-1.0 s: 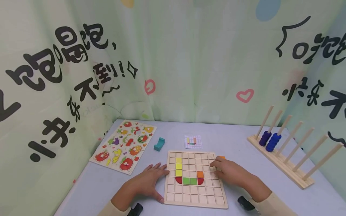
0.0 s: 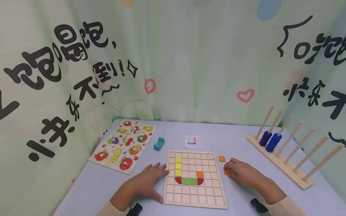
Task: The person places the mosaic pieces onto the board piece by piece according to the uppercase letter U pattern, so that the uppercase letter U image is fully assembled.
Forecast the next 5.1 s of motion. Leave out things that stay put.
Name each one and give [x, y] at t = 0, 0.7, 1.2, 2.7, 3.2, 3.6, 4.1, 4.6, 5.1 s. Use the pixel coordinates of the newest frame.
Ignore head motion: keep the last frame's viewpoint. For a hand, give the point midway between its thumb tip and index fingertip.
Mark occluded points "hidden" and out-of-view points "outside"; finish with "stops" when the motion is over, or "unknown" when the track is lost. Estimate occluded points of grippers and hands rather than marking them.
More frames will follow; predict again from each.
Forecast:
orange square mosaic tile: [227, 172] [225, 171] [222, 169] [205, 167] [201, 167] stops
right hand: [229, 171] [228, 171] [225, 168] [207, 167] [204, 166] [203, 166] [202, 166] [202, 166] [208, 165]

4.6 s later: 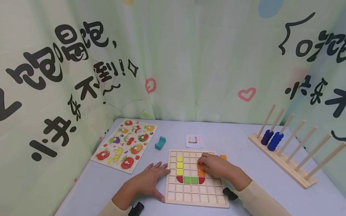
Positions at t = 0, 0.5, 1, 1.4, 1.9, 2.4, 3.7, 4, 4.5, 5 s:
orange square mosaic tile: [223, 157] [223, 157] [223, 157] [223, 157] [223, 158] [223, 158] [221, 158] [218, 157] [212, 157] [208, 157]
right hand: [204, 165] [209, 165] [219, 162] [223, 159] [226, 157] [226, 158] [224, 158] [220, 157] [214, 156] [210, 157]

